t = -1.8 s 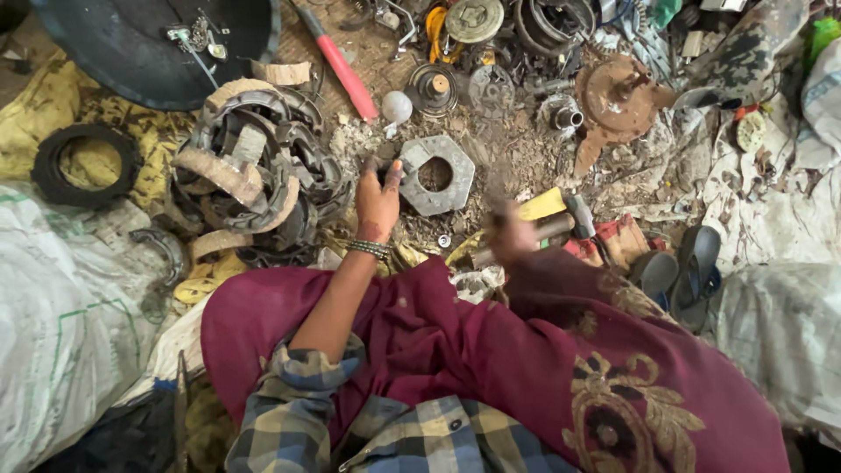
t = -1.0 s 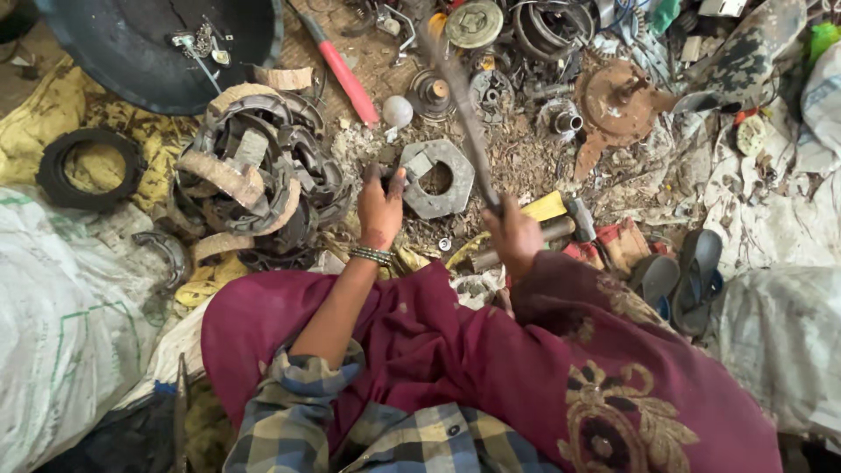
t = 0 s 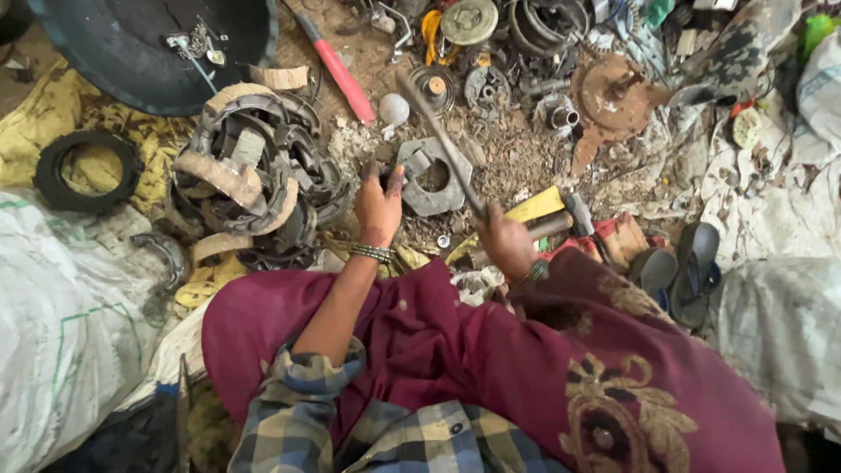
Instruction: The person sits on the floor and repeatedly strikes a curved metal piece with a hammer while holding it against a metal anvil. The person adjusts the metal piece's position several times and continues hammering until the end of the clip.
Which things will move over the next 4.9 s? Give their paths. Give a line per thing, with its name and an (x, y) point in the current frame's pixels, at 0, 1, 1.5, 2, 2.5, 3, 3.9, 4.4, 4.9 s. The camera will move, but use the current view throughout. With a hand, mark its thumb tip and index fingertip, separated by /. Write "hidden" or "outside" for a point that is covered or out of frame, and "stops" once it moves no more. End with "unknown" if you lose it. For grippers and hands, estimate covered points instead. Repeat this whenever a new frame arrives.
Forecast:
curved grey metal brake shoe: (406, 168) (406, 168) (408, 168) (384, 157) (387, 180) (382, 182) (380, 176) (381, 172) (391, 174)
long curved machete blade: (444, 145) (472, 158) (441, 169) (469, 195) (501, 144) (456, 128) (433, 170) (442, 177) (476, 171)
left hand: (400, 171)/(382, 169) (400, 166)/(386, 165) (403, 170)/(392, 170) (373, 157)/(362, 152) (377, 185)/(373, 189) (372, 186)/(367, 189) (368, 183)/(369, 193) (367, 181)/(362, 179) (375, 181)/(370, 179)
right hand: (473, 223)/(484, 217) (482, 223)/(491, 206) (470, 234)/(487, 227) (487, 264)/(497, 257) (496, 228)/(503, 216) (483, 223)/(492, 212) (463, 232)/(473, 223) (466, 229)/(477, 227) (476, 228)/(489, 216)

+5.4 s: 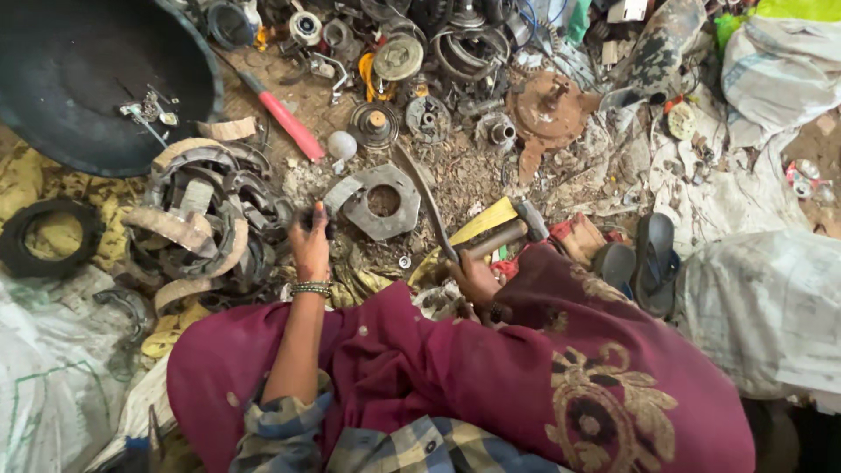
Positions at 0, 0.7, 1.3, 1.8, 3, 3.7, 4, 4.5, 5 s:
curved grey metal brake shoe: (334, 200) (397, 197) (401, 201) (399, 198) (400, 206) (374, 185) (375, 187) (380, 196) (381, 196)
long curved machete blade: (430, 204) (443, 218) (445, 217) (449, 214) (449, 209) (450, 211) (450, 209) (580, 129) (512, 117)
left hand: (319, 203)/(324, 213) (388, 231)/(383, 225) (403, 237)/(389, 215) (379, 206)/(386, 205) (398, 228)/(384, 196) (358, 201)/(350, 181) (364, 206)/(357, 182) (373, 219)/(360, 197) (373, 220)/(362, 200)
right hand: (449, 263)/(458, 255) (459, 282)/(466, 281) (459, 282)/(463, 278) (460, 278)/(461, 277) (461, 272)/(460, 274) (463, 275)/(464, 277) (465, 275)/(465, 263) (498, 219)/(505, 205) (482, 219)/(492, 207)

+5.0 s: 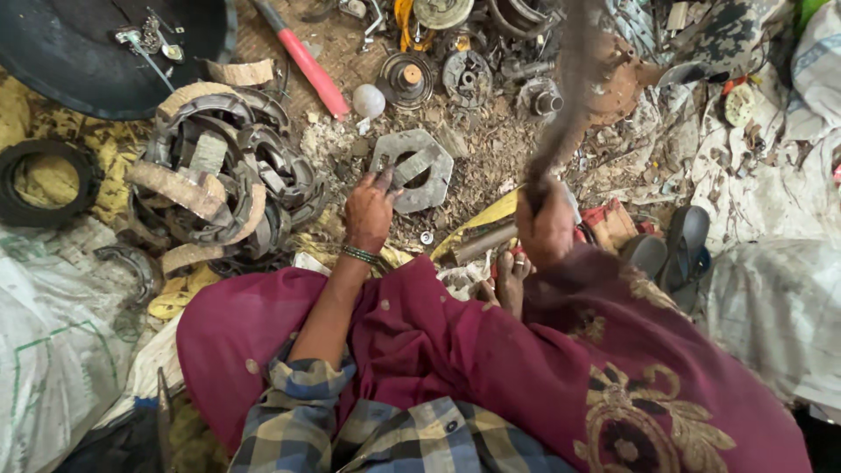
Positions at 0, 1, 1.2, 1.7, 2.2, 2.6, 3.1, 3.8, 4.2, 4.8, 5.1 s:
long curved machete blade: (572, 95) (521, 85) (701, 198) (701, 145) (680, 128) (504, 84) (507, 104) (656, 128) (500, 91) (563, 93) (442, 148)
right hand: (520, 206)/(534, 194) (514, 195)/(526, 186) (531, 201)/(537, 191) (530, 195)/(540, 188) (537, 192)/(547, 185) (505, 200)/(519, 185) (509, 202)/(522, 195) (525, 201)/(537, 193) (507, 208)/(519, 195) (515, 199)/(526, 187) (487, 215)/(496, 208)

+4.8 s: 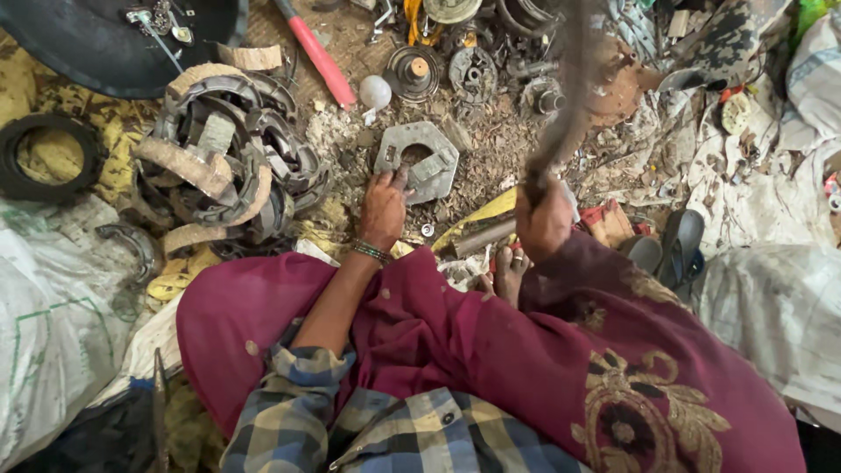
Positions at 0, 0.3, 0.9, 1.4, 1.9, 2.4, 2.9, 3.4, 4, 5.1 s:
long curved machete blade: (570, 95) (447, 145) (483, 113) (482, 115) (485, 145) (490, 147) (497, 132) (483, 128) (487, 135) (479, 165)
left hand: (401, 192)/(402, 164) (402, 189)/(404, 168) (396, 191)/(405, 165) (403, 189)/(405, 166) (410, 191)/(402, 166) (424, 190)/(409, 171) (421, 187)/(408, 165) (424, 194)/(412, 172) (411, 189)/(398, 169) (407, 200)/(406, 176)
right hand: (518, 198)/(529, 186) (488, 214)/(498, 207) (500, 205)/(514, 200) (503, 202)/(516, 200) (497, 223)/(509, 219) (494, 234)/(507, 218) (499, 225)/(513, 211) (490, 220)/(503, 208) (499, 213)/(512, 201) (497, 219)/(508, 207)

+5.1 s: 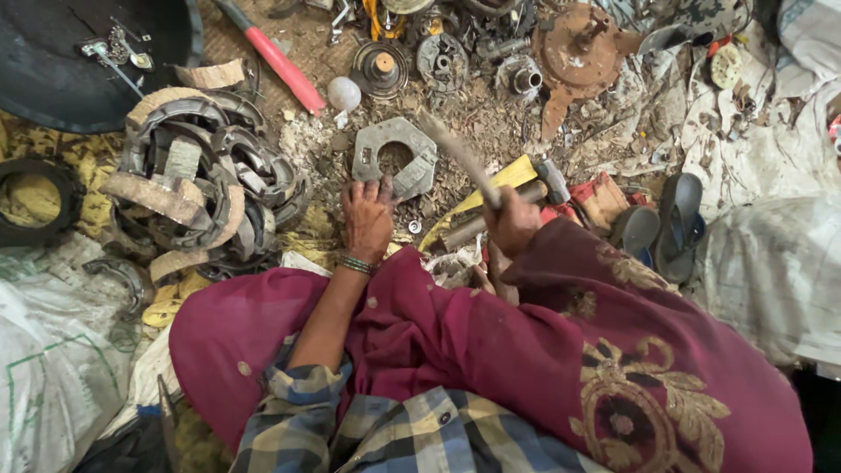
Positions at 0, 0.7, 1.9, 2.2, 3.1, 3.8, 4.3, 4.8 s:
long curved machete blade: (460, 155) (475, 125) (526, 78) (430, 139) (442, 147) (481, 123) (462, 133) (478, 116)
right hand: (486, 207)/(495, 193) (491, 193)/(502, 188) (503, 188)/(518, 178) (473, 204)/(481, 193) (478, 203)/(488, 196) (498, 203)/(510, 194) (484, 209)/(496, 201) (491, 198)/(503, 187)

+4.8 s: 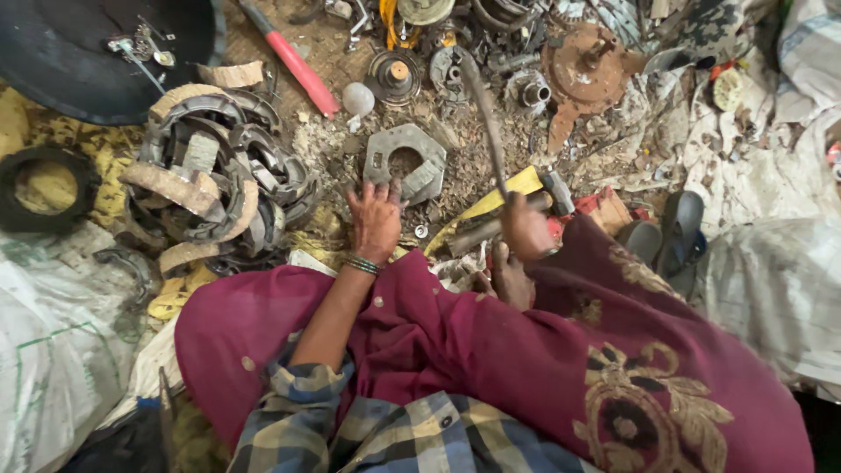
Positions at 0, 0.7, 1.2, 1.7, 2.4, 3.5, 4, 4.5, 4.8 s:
long curved machete blade: (489, 126) (549, 91) (506, 93) (484, 124) (449, 169) (446, 136) (447, 137) (422, 130) (420, 92)
right hand: (498, 207)/(511, 197) (519, 195)/(534, 184) (501, 194)/(515, 182) (502, 218)/(515, 207) (491, 227)/(497, 220) (478, 213)/(489, 199) (474, 208)/(484, 195) (455, 196)/(468, 175) (460, 187)/(471, 177)

